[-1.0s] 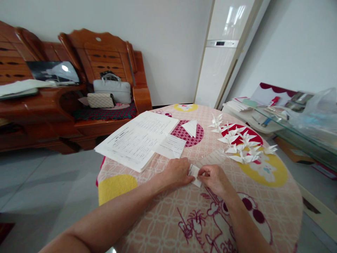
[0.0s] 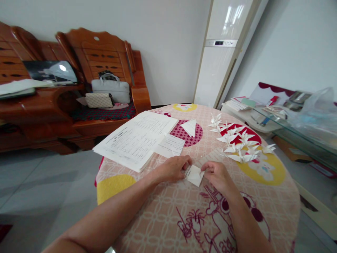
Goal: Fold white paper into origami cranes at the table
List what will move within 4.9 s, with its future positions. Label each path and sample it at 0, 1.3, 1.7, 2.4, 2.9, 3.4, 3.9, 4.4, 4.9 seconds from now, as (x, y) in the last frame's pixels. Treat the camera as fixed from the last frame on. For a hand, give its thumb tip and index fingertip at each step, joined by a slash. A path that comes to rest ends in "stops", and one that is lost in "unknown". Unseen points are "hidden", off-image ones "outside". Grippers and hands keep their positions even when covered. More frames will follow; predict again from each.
left hand: (182, 174)/(190, 167) (195, 171)/(189, 173) (186, 171)/(190, 167) (189, 181)/(194, 177) (188, 181)/(194, 179) (190, 181)/(194, 179) (191, 179)/(191, 180) (190, 175)/(189, 177) (189, 174)/(188, 177)
right hand: (205, 174)/(202, 173) (200, 167)/(199, 157) (197, 170)/(193, 162) (201, 178)/(196, 178) (200, 184)/(195, 181) (199, 180)/(197, 182) (199, 180)/(197, 184) (198, 177)/(197, 181) (198, 175)/(198, 179)

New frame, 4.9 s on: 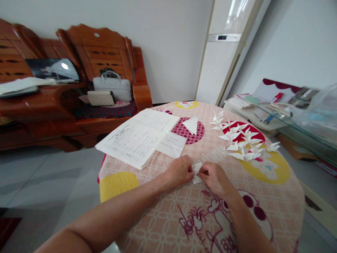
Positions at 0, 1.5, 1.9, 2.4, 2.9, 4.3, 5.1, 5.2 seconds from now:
left hand: (190, 172)/(189, 175) (191, 172)/(195, 170) (191, 172)/(194, 170) (191, 172)/(194, 170) (191, 172)/(194, 170) (197, 174)/(195, 170) (189, 171)/(196, 168) (190, 167)/(195, 165)
right hand: (200, 173)/(199, 177) (200, 173)/(200, 177) (210, 177)/(209, 180) (206, 177)/(206, 179) (206, 176)/(206, 178) (202, 174)/(201, 175) (198, 175)/(201, 174) (198, 175)/(201, 175)

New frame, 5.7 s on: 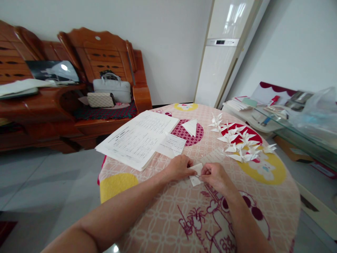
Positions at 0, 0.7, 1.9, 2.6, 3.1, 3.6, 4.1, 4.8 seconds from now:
small folded white paper: (196, 174) (200, 173) (199, 165) (198, 178) (199, 178) (198, 174) stops
left hand: (195, 172)/(189, 173) (199, 172)/(195, 173) (198, 165)/(197, 167) (187, 181)/(191, 184) (192, 186)/(195, 184) (192, 177)/(192, 179) (193, 174)/(192, 177) (191, 176)/(190, 178)
right hand: (201, 177)/(203, 177) (204, 169)/(204, 171) (208, 165)/(207, 164) (206, 178)/(199, 179) (206, 180)/(198, 181) (201, 180)/(201, 184) (200, 177)/(200, 182) (200, 178)/(200, 180)

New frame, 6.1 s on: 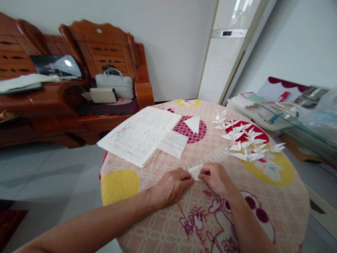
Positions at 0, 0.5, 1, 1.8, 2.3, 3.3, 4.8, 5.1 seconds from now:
left hand: (190, 187)/(193, 187) (188, 180)/(198, 181) (191, 186)/(196, 184) (192, 187)/(199, 182) (192, 187)/(203, 182) (189, 182)/(195, 184) (201, 171)/(201, 160) (199, 171)/(200, 159)
right hand: (201, 175)/(202, 180) (200, 175)/(201, 179) (210, 176)/(211, 182) (210, 179)/(209, 181) (208, 177)/(208, 179) (207, 175)/(209, 176) (200, 168)/(201, 174) (200, 165)/(203, 172)

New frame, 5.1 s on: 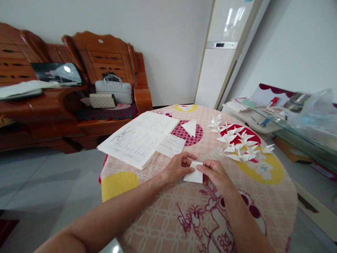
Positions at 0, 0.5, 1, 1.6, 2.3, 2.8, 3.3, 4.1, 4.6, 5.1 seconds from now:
left hand: (196, 171)/(196, 160) (193, 175)/(199, 163) (193, 175)/(195, 178) (195, 184)/(192, 185) (193, 176)/(192, 179) (194, 178)/(192, 180) (193, 176)/(191, 178) (192, 176)/(191, 178) (188, 173)/(186, 178) (187, 175)/(183, 178)
right hand: (197, 166)/(200, 172) (198, 171)/(201, 176) (200, 173)/(196, 174) (200, 179)/(196, 176) (202, 179)/(196, 176) (202, 179)/(197, 176) (202, 180)/(196, 176) (200, 177)/(197, 176) stops

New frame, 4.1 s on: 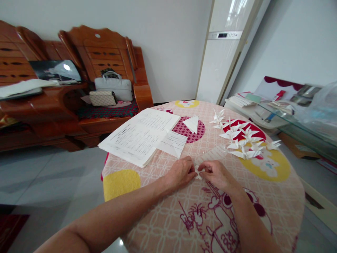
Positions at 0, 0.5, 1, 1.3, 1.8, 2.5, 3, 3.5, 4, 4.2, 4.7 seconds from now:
left hand: (195, 173)/(193, 175) (190, 170)/(188, 176) (189, 173)/(185, 176) (190, 173)/(186, 174) (189, 172)/(185, 173) (192, 181)/(199, 185) (192, 181)/(197, 184) (192, 181)/(197, 184) (183, 178)/(189, 185) (180, 175)/(182, 182) (194, 168)/(195, 167)

